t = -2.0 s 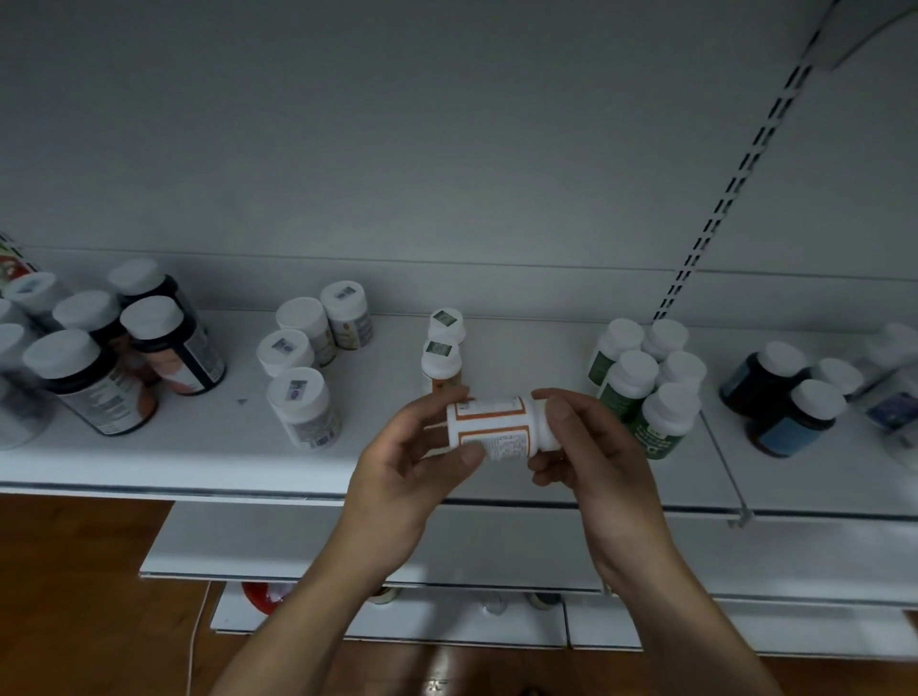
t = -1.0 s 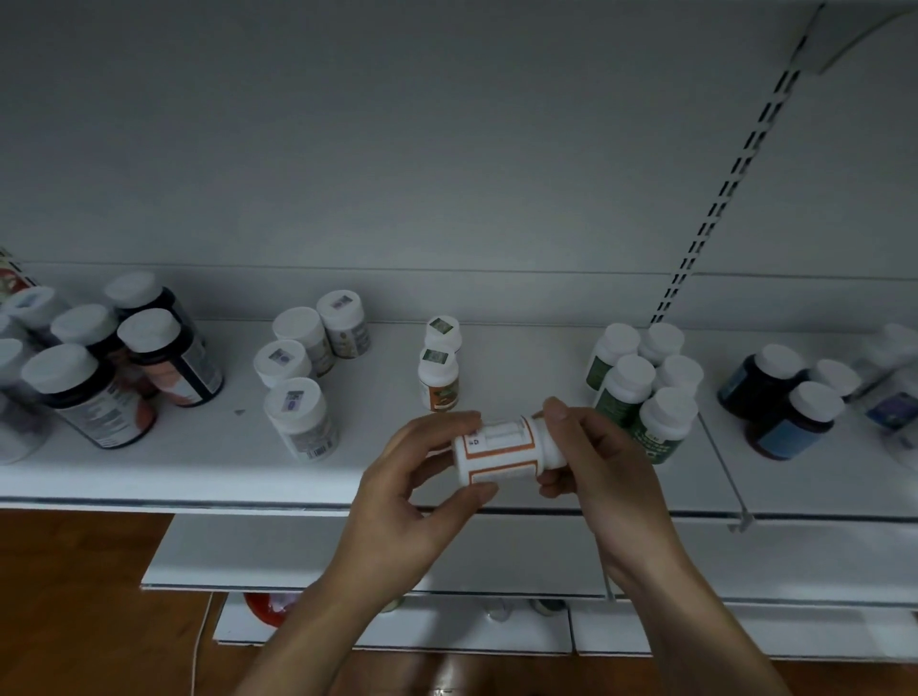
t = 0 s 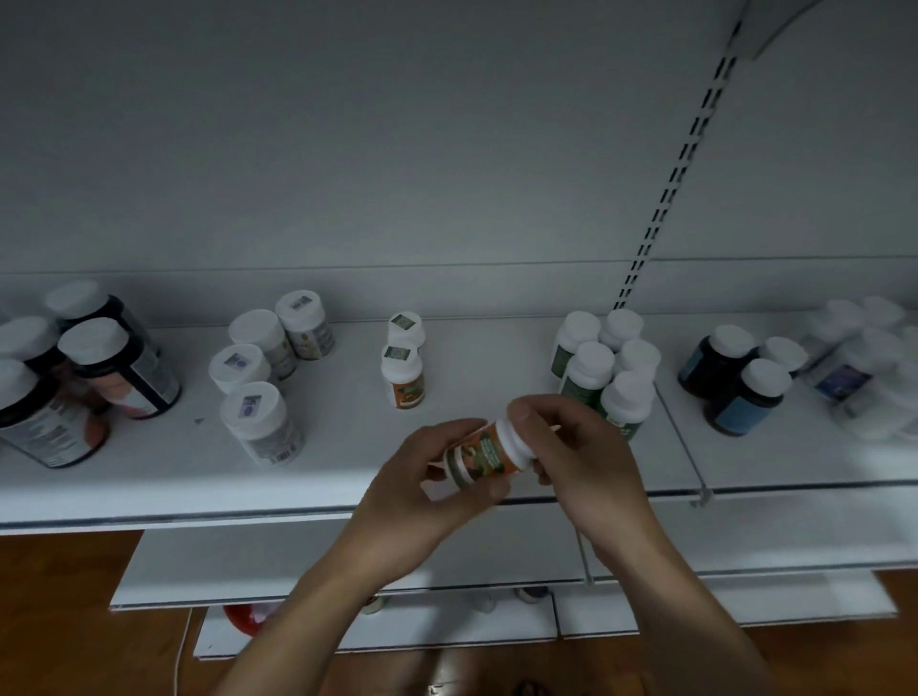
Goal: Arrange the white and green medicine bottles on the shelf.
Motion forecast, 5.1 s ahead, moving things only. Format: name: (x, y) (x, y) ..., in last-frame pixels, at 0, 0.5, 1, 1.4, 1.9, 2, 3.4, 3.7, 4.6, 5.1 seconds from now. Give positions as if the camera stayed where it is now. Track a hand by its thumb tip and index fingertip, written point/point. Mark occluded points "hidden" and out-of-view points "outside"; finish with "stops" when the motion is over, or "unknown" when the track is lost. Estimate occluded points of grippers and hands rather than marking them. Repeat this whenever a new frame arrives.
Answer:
white bottle with orange label: (488, 453) (494, 416) (471, 360) stops
white bottle with green label: (624, 403) (624, 403) (627, 412) (623, 434) (608, 449) (606, 460) (702, 451) (685, 455) (676, 436) (665, 449)
left hand: (510, 483)/(492, 432) (517, 435)/(497, 406) (491, 387)/(468, 367) (567, 472)/(549, 421) (612, 488)/(588, 412) (610, 497)/(584, 416) (676, 514)/(633, 406) (659, 489)/(642, 416) (655, 463)/(625, 397) (635, 474)/(606, 408)
right hand: (518, 407)/(511, 415) (628, 392)/(653, 372) (624, 411)/(637, 392) (614, 437)/(626, 405) (586, 490)/(606, 404) (585, 500)/(607, 412) (769, 455)/(710, 386) (695, 485)/(693, 406) (703, 435)/(672, 400) (693, 460)/(662, 399)

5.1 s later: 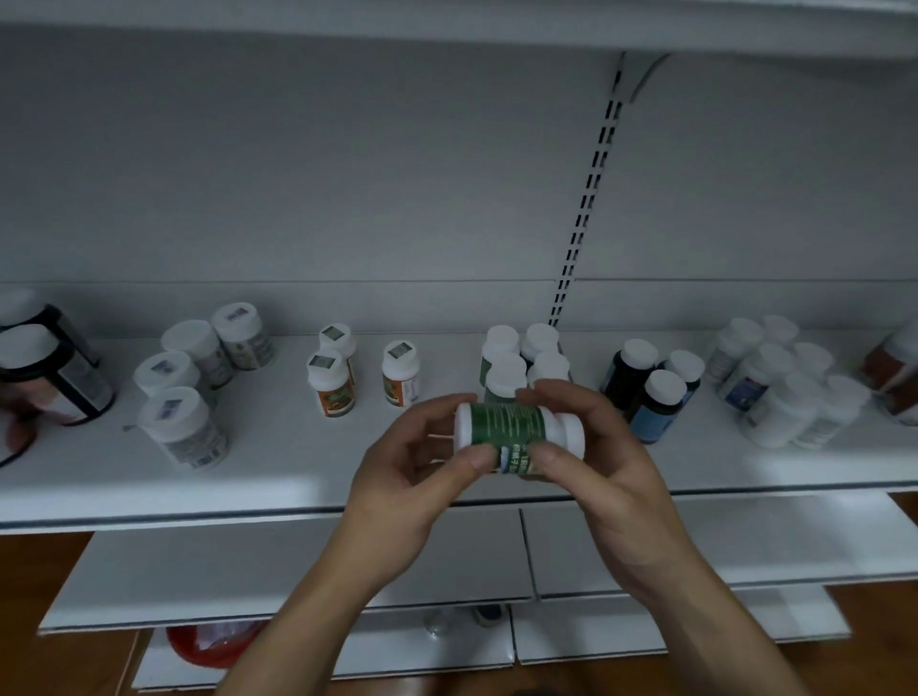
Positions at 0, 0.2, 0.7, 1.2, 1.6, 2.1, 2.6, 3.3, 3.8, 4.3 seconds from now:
white bottle with green label: (516, 438) (549, 413) (598, 415) (570, 422) (553, 443) (437, 433) (432, 385) (454, 362) stops
white bottle with green label: (505, 379) (505, 379) (505, 379) (505, 379) (505, 379) (505, 379) (504, 395) (486, 439) (526, 406) (506, 400)
left hand: (489, 461)/(478, 404) (518, 454)/(501, 380) (557, 446)/(529, 383) (502, 392)/(524, 427) (514, 461)/(507, 423) (455, 465)/(425, 424) (452, 411)/(427, 372) (505, 475)/(486, 413) (540, 449)/(525, 367) (517, 434)/(473, 360)
right hand: (536, 446)/(527, 395) (554, 406)/(549, 388) (599, 409)/(579, 390) (575, 414)/(559, 380) (539, 448)/(544, 416) (499, 378)/(508, 346) (505, 397)/(504, 364) (477, 452)/(486, 390) (510, 436)/(519, 365) (547, 409)/(508, 384)

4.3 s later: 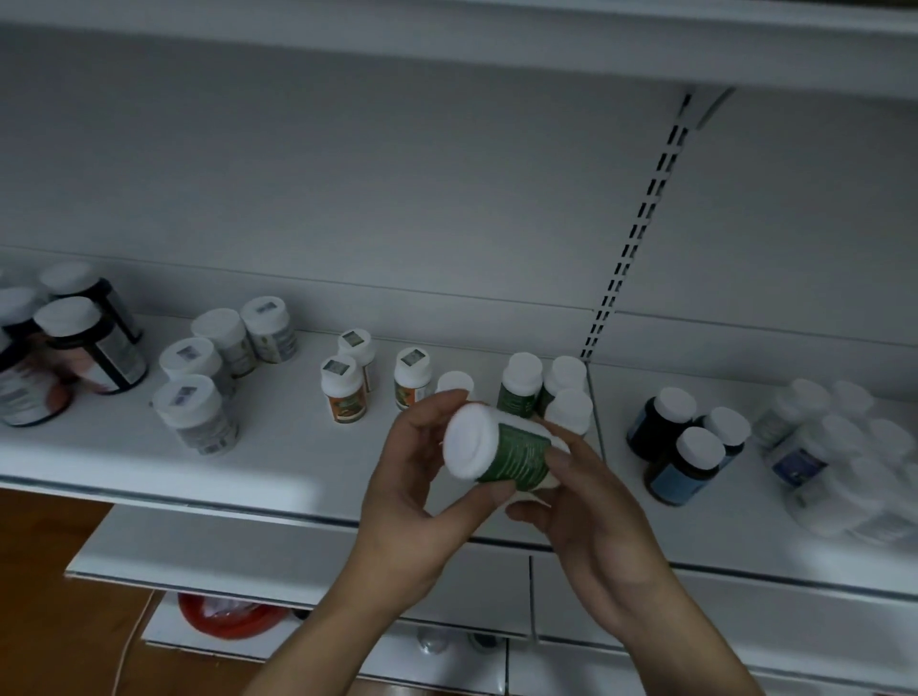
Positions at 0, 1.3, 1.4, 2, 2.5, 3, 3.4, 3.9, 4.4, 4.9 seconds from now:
white bottle with green label: (505, 448) (532, 465) (530, 466) (540, 461) (546, 464) (546, 460) (548, 457) (544, 454) (473, 463) (451, 416)
left hand: (511, 489)/(474, 400) (505, 500)/(490, 419) (501, 500)/(499, 423) (502, 478)/(499, 423) (503, 470)/(510, 420) (517, 481)/(512, 415) (514, 481)/(511, 411) (487, 428)/(509, 449) (488, 500)/(469, 450) (461, 447)/(438, 406)
right hand: (545, 471)/(514, 427) (548, 470)/(540, 434) (559, 469)/(538, 436) (561, 485)/(562, 415) (565, 481)/(566, 421) (556, 459)/(558, 421) (563, 453)/(554, 425) (562, 434)/(549, 421) (540, 423)/(564, 396) (548, 432)/(577, 402)

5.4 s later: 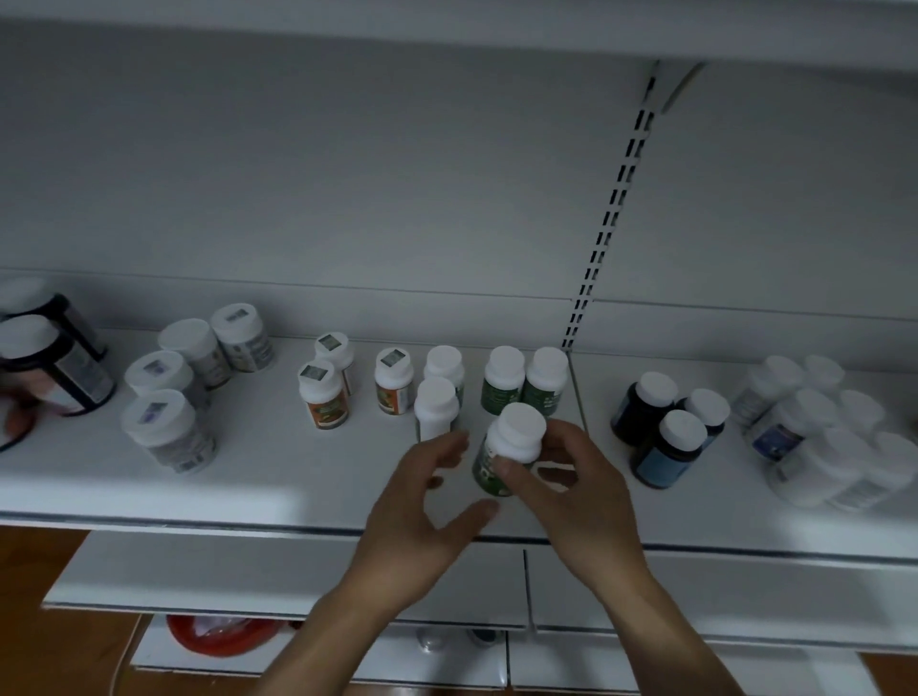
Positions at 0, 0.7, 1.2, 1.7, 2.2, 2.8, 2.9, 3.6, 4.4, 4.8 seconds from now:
white bottle with green label: (508, 449) (453, 510) (552, 513) (716, 596) (645, 530) (610, 506) (607, 512) (623, 534) (593, 494) (545, 460)
left hand: (485, 499)/(467, 440) (514, 527)/(492, 450) (541, 539)/(519, 459) (667, 575)/(633, 477) (587, 523)/(557, 471) (564, 520)/(532, 444) (552, 527)/(537, 455) (563, 540)/(543, 466) (535, 475)/(566, 523) (514, 469)/(534, 455)
right hand: (501, 463)/(526, 423) (456, 528)/(497, 451) (581, 482)/(587, 442) (673, 536)/(587, 497) (628, 527)/(609, 453) (599, 483)/(578, 451) (600, 487)/(578, 450) (604, 492)/(591, 471) (591, 490)/(572, 469) (530, 464)/(553, 433)

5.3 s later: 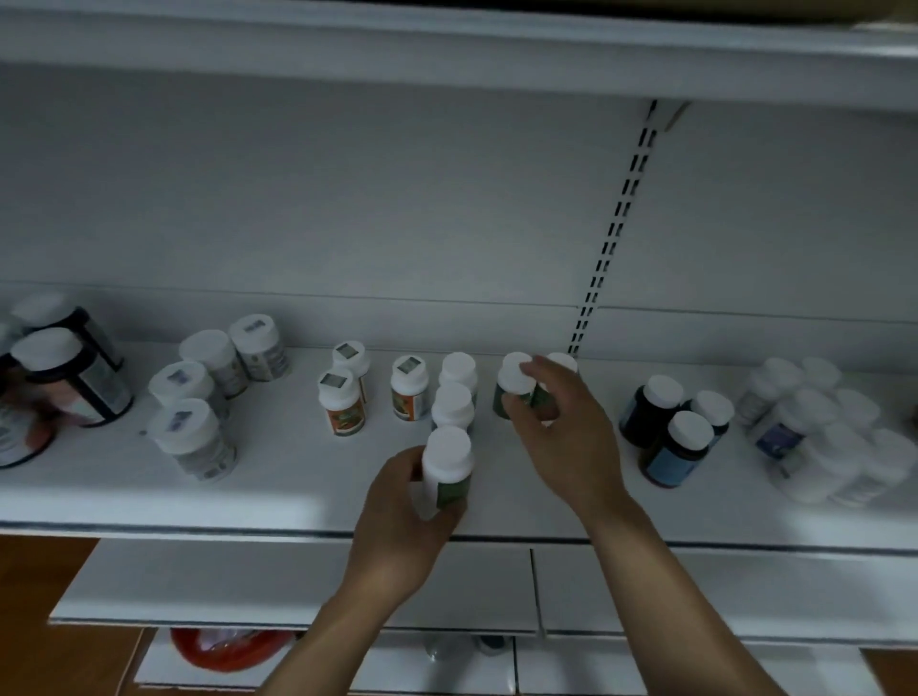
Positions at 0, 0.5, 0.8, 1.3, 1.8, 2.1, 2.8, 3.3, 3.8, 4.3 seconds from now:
white bottle with green label: (446, 468) (444, 433) (447, 419) stops
white bottle with green label: (514, 383) (510, 389) (527, 422) (533, 447) (593, 430) (583, 430) (606, 431) (587, 419) (593, 417) (601, 428)
left hand: (467, 496)/(441, 453) (455, 464)/(439, 424) (449, 465)/(423, 413) (555, 486)/(538, 422) (618, 474)/(598, 392) (603, 473)/(564, 398) (634, 466)/(610, 373) (591, 443)/(549, 377) (584, 445)/(549, 390) (573, 434)/(564, 405)
right hand: (508, 401)/(517, 368) (510, 376)/(513, 345) (520, 411)/(535, 373) (517, 462)/(544, 382) (579, 465)/(590, 391) (615, 440)/(600, 382) (632, 405)/(578, 401) (603, 434)/(598, 396) (599, 417)/(607, 391) (610, 429)/(598, 391)

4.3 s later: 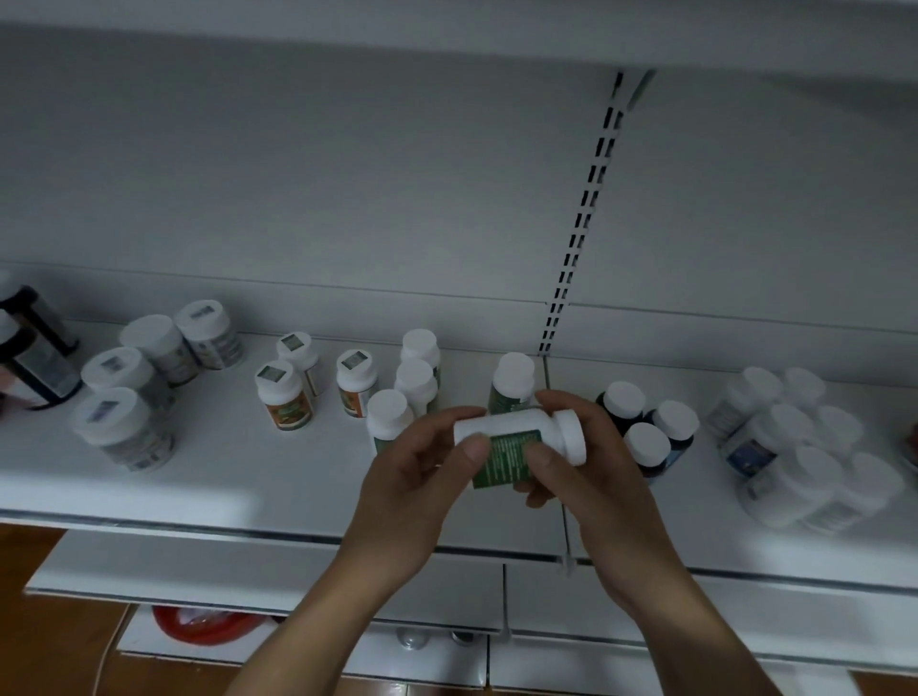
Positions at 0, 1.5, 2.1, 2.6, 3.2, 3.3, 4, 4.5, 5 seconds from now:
white bottle with green label: (518, 446) (507, 423) (447, 458) (392, 470) (357, 450) stops
white bottle with green label: (512, 383) (512, 383) (512, 383) (507, 397) (472, 477) (442, 486) (405, 488) (411, 482) (406, 494)
left hand: (485, 451)/(486, 416) (475, 421)/(480, 422) (468, 495)/(446, 436) (425, 499)/(388, 454) (418, 523)/(395, 477) (439, 538)/(420, 468) (431, 538)/(405, 447) (439, 532)/(409, 424) (433, 535)/(419, 431)
right hand: (523, 449)/(527, 403) (520, 433)/(517, 399) (504, 391)/(524, 357) (498, 400)/(520, 368) (468, 481)/(494, 440) (442, 496)/(468, 446) (430, 514)/(471, 428) (474, 467)/(431, 457) (475, 473)/(436, 457)

